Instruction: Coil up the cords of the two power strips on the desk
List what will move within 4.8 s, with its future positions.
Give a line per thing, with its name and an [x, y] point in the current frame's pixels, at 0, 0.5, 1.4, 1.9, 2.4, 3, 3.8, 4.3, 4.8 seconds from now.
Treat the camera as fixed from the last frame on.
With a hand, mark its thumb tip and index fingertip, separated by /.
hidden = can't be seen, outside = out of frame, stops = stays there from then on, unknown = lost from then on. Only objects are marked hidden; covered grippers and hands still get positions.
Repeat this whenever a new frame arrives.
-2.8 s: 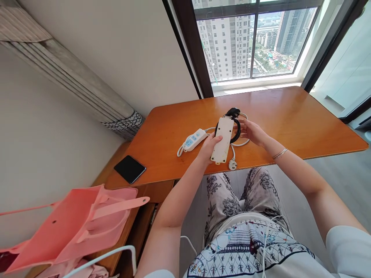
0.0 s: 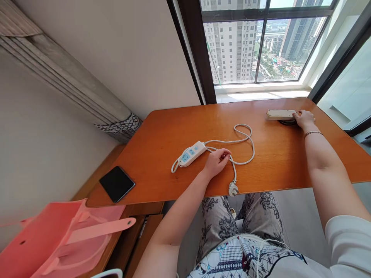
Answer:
white and blue power strip with white cord: [192, 154] [192, 154] [193, 154] [191, 156] [198, 155] [190, 155] [179, 165] stops
left hand: [228, 156]/[231, 155] [229, 155]/[231, 155] [231, 154]/[231, 156] [219, 149]/[216, 149] [189, 147]/[182, 146] [150, 114]/[139, 114] [152, 127]/[148, 130] [174, 128]/[169, 127] [189, 143]/[183, 147]
right hand: [293, 114]/[297, 113] [273, 128]/[273, 121] [240, 173]/[229, 171] [256, 178]/[249, 175] [282, 169]/[275, 169] [312, 160]/[307, 159] [358, 143]/[366, 149] [324, 146]/[327, 143] [323, 151]/[330, 152]

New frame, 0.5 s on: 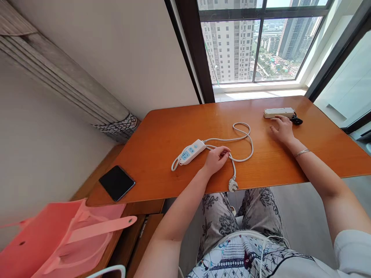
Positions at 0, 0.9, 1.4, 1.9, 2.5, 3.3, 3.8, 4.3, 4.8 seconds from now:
white and blue power strip with white cord: [192, 152] [192, 153] [190, 154] [198, 153] [189, 153] [178, 163] [179, 163] [178, 163] [181, 162]
left hand: [228, 153]/[230, 153] [229, 152]/[230, 154] [218, 147]/[215, 146] [188, 145]/[181, 144] [148, 113]/[137, 113] [150, 126]/[146, 129] [173, 127]/[168, 126] [188, 142]/[182, 146] [138, 90]/[150, 114]
right hand: [271, 126]/[270, 119] [239, 170]/[228, 168] [254, 174]/[247, 172] [279, 165]/[273, 165] [308, 156]/[304, 156] [352, 139]/[359, 145] [320, 142]/[323, 139] [319, 148]/[326, 149] [252, 142]/[255, 124]

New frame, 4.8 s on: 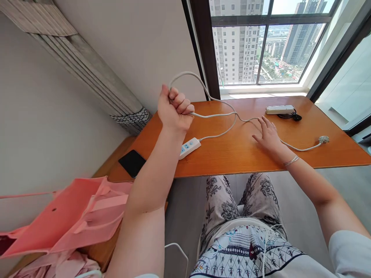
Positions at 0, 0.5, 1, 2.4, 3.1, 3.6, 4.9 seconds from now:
white and blue power strip with white cord: [189, 148] [216, 120] [178, 155] [216, 115] [216, 114] [215, 113] [216, 117]
left hand: [162, 80]/[170, 99] [188, 91]/[196, 102] [168, 105]/[166, 102] [168, 112]/[168, 117] [214, 136]/[207, 143] [171, 122]/[168, 133] [246, 134]/[241, 139]
right hand: [254, 134]/[257, 118] [226, 130]/[221, 131] [308, 106]/[310, 103] [261, 145]/[255, 141] [281, 139]/[277, 140] [332, 120]/[331, 121] [276, 129]/[272, 138]

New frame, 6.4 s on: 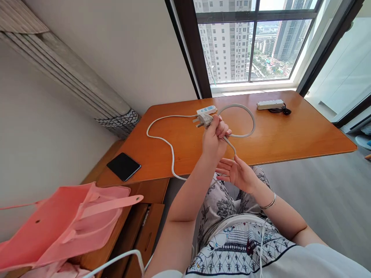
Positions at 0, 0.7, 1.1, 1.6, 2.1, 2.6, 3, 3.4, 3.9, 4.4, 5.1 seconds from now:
left hand: [216, 107]/[219, 121] [202, 123]/[203, 134] [226, 137]/[221, 143] [242, 146]/[233, 151] [237, 141]/[229, 146] [228, 135]/[223, 142] [245, 152]/[236, 154] [245, 154]/[237, 156] [244, 158]/[246, 160] [242, 157]/[246, 154] [230, 137]/[229, 138]
right hand: [232, 153]/[221, 161] [260, 127]/[261, 124] [241, 127]/[241, 125] [227, 137]/[232, 139] [235, 135]/[234, 135] [237, 135]/[240, 143] [237, 126]/[236, 134] [236, 133]/[238, 139] [224, 139]/[230, 151] [224, 133]/[230, 147] [245, 139]/[235, 150]

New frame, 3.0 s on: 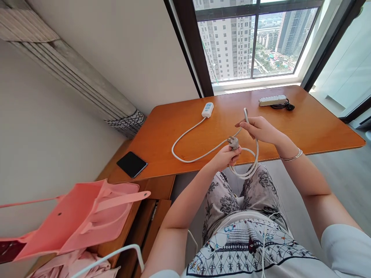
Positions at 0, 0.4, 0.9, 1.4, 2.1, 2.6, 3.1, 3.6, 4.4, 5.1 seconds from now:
left hand: [246, 148]/[237, 151] [246, 151]/[238, 152] [245, 155]/[247, 157] [243, 154]/[247, 151] [231, 134]/[230, 135] [228, 139]/[230, 141] [236, 136]/[234, 138] [227, 126]/[227, 131] [200, 118]/[207, 122] [174, 115]/[184, 121]
right hand: [237, 123]/[237, 131] [237, 130]/[239, 136] [224, 136]/[231, 148] [224, 130]/[231, 144] [245, 135]/[236, 147] [244, 132]/[240, 142] [254, 118]/[249, 137] [247, 139]/[243, 139] [244, 151]/[238, 148] [259, 141]/[251, 139]

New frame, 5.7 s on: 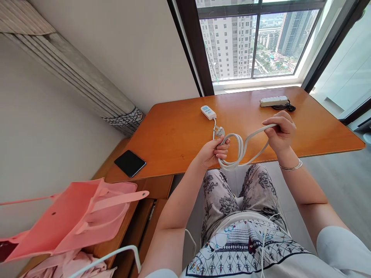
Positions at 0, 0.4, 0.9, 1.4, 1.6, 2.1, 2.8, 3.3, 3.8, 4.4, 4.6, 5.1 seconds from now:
left hand: [223, 137]/[225, 141] [210, 130]/[212, 132] [200, 126]/[206, 134] [212, 129]/[215, 138] [217, 133]/[219, 141] [208, 131]/[212, 139] [220, 136]/[221, 144] [238, 145]/[235, 154] [239, 145]/[231, 148] [231, 138]/[230, 137] [230, 137]/[227, 139] [196, 106]/[199, 120]
right hand: [264, 130]/[261, 125] [268, 157]/[265, 149] [246, 205]/[253, 195] [257, 194]/[255, 188] [280, 141]/[272, 137] [253, 198]/[253, 190] [273, 128]/[269, 130] [255, 136]/[242, 135] [238, 142]/[218, 129] [238, 139]/[225, 126] [235, 137]/[221, 131] [221, 158]/[218, 149]

